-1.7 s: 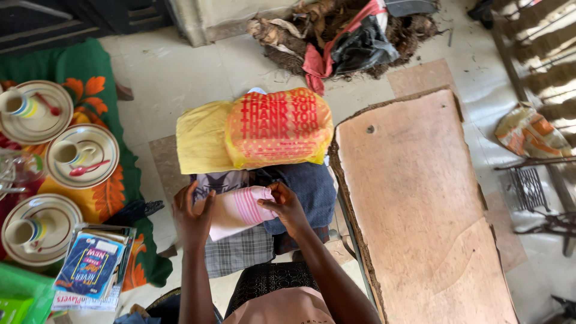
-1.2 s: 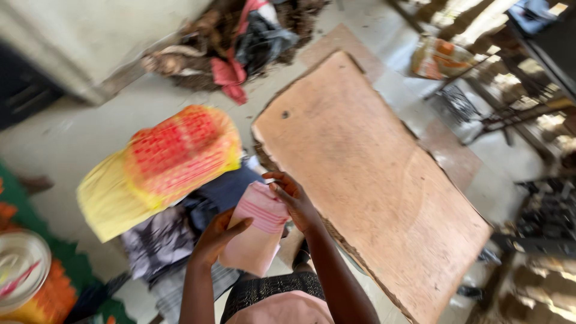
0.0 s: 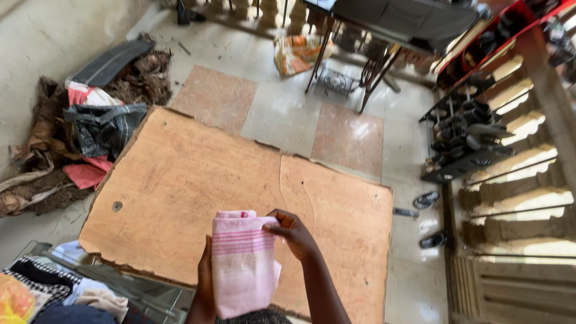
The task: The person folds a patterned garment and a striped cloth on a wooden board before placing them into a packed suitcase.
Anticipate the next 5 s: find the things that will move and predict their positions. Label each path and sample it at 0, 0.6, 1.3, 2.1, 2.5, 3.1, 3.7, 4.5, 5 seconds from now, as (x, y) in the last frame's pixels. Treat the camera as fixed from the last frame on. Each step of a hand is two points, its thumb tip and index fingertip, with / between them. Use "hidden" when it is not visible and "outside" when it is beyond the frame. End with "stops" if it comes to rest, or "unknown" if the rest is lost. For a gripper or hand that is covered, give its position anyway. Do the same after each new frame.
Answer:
pink striped cloth: (244, 263) (267, 200) (270, 197) (244, 175) (232, 170) (234, 166) (233, 160) (238, 160) (238, 161)
left hand: (216, 237)/(240, 233) (251, 185)/(266, 184) (251, 189)/(254, 192) (228, 172)/(229, 174) (218, 170)/(218, 174) (211, 160)/(209, 164) (207, 156)/(203, 156) (196, 152)/(192, 152) (195, 152)/(190, 151)
right hand: (265, 227)/(266, 225) (271, 198)/(282, 184) (276, 191)/(275, 187) (268, 170)/(269, 170) (242, 169)/(256, 159) (269, 172)/(271, 166) (223, 168)/(245, 147) (292, 170)/(292, 168) (264, 171)/(280, 158)

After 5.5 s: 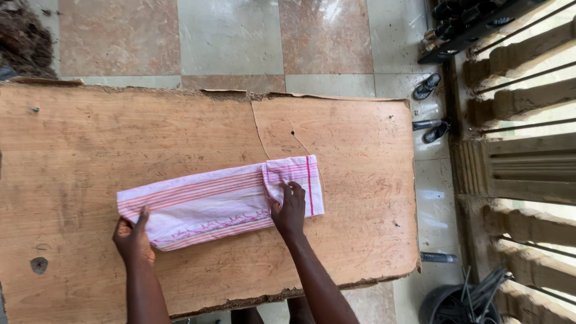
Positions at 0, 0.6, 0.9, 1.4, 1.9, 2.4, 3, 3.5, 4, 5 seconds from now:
pink striped cloth: (223, 202) (211, 198) (206, 199) (209, 204) (208, 204) (192, 190) (190, 188) (192, 174) (198, 150) (199, 153)
left hand: (147, 209)/(137, 205) (106, 202)/(96, 200) (94, 208)/(85, 212) (188, 212)/(144, 201) (191, 213)/(142, 202) (173, 199)/(125, 186) (148, 203)/(140, 210) (104, 163)/(103, 167) (124, 102)/(118, 98) (163, 206)/(162, 202)
right hand: (276, 205)/(284, 181) (341, 189)/(339, 185) (347, 184)/(354, 176) (270, 196)/(280, 175) (288, 185)/(303, 166) (296, 198)/(299, 194) (300, 213)/(298, 208) (321, 163)/(318, 156) (323, 110)/(321, 103) (309, 202)/(309, 195)

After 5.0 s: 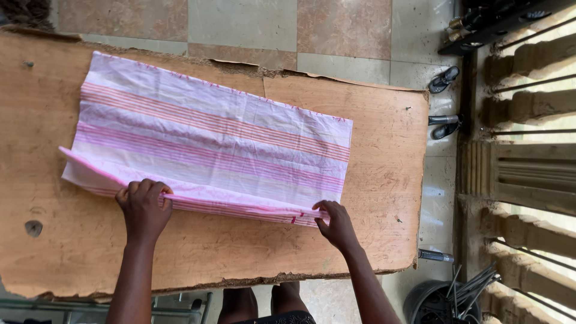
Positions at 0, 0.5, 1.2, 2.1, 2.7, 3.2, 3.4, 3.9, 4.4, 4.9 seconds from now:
pink striped cloth: (212, 148) (219, 185) (229, 194) (227, 189) (234, 195) (233, 194) (226, 189) (211, 193) (212, 184) (229, 180)
left hand: (166, 197)/(167, 193) (164, 273)/(166, 269) (186, 276)/(156, 273) (298, 282)/(298, 281) (277, 278)/(274, 277) (170, 260)/(160, 263) (136, 247)/(123, 253) (78, 257)/(59, 256) (56, 268)/(57, 251) (76, 205)/(72, 201)
right hand: (316, 219)/(318, 212) (322, 279)/(318, 272) (318, 284)/(325, 279) (323, 279)/(328, 272) (302, 299)/(303, 285) (313, 291)/(307, 280) (319, 292)/(310, 279) (321, 284)/(321, 278) (352, 246)/(350, 242) (370, 220)/(366, 218)

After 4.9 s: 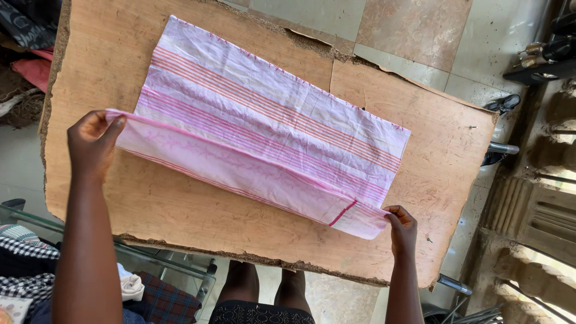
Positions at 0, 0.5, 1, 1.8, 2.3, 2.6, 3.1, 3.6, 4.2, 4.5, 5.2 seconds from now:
pink striped cloth: (265, 137) (273, 136) (265, 139) (257, 142) (257, 142) (257, 142) (257, 142) (271, 121) (270, 122) (269, 128) (260, 157)
left hand: (124, 120)/(121, 116) (150, 96)/(146, 99) (135, 111)/(127, 117) (279, 191)/(277, 165) (269, 182)/(261, 150) (251, 180)/(233, 147) (174, 124)/(128, 114) (242, 64)/(250, 44) (228, 57)/(228, 56) (202, 76)/(203, 75) (165, 161)/(177, 154)
right hand: (387, 215)/(384, 211) (386, 197)/(384, 193) (380, 197)/(379, 193) (282, 194)/(298, 173) (335, 205)/(362, 191) (345, 206)/(370, 191) (353, 201)/(375, 185) (384, 126)/(388, 104) (393, 127)/(394, 122) (402, 149)/(402, 141) (387, 208)/(387, 202)

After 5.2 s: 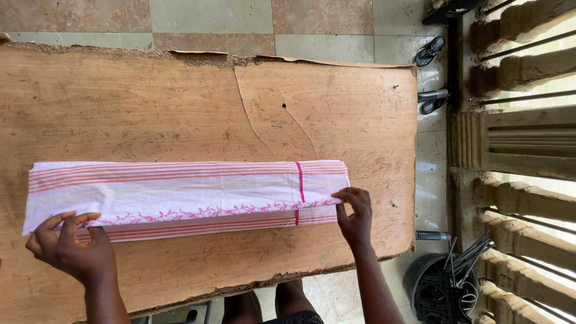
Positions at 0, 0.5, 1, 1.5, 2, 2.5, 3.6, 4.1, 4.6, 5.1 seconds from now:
pink striped cloth: (189, 198) (194, 210) (192, 200) (207, 190) (192, 198) (198, 213) (185, 213) (204, 215) (222, 213) (219, 213)
left hand: (88, 239)/(97, 228) (102, 254)/(89, 249) (68, 229)/(48, 233) (66, 213)/(51, 216) (75, 200)/(69, 208) (71, 207)/(69, 211) (56, 210)/(48, 213) (143, 235)/(133, 221) (118, 207)/(109, 201) (123, 203)/(115, 198)
right hand: (338, 201)/(335, 196) (336, 226)/(333, 220) (301, 207)/(305, 191) (254, 199)/(264, 174) (207, 193)/(214, 167) (92, 229)/(99, 189) (90, 219)/(106, 179) (184, 201)/(167, 201) (185, 203)/(187, 202) (161, 207)/(171, 186)

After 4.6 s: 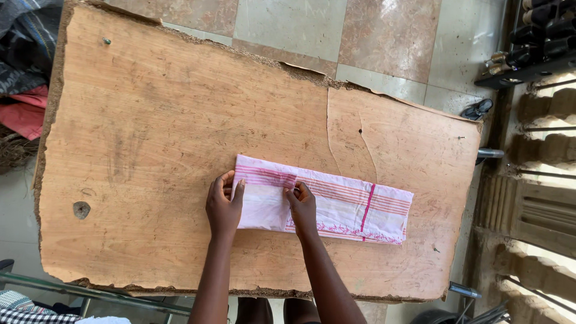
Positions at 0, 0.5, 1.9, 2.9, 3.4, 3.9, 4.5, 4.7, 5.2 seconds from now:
pink striped cloth: (322, 203) (320, 203) (318, 198) (335, 219) (320, 198) stops
left hand: (243, 181)/(233, 174) (242, 179)/(235, 173) (241, 177)/(233, 175) (291, 204)/(284, 190) (272, 189)/(260, 179) (271, 187)/(262, 185) (274, 191)/(263, 186) (269, 192)/(261, 187) (293, 199)/(295, 192)
right hand: (285, 189)/(285, 188) (279, 188)/(295, 171) (266, 193)/(287, 173) (314, 212)/(313, 206) (307, 190)/(314, 184) (289, 190)/(312, 170) (286, 189)/(312, 169) (288, 197)/(306, 177) (303, 203)/(303, 190)

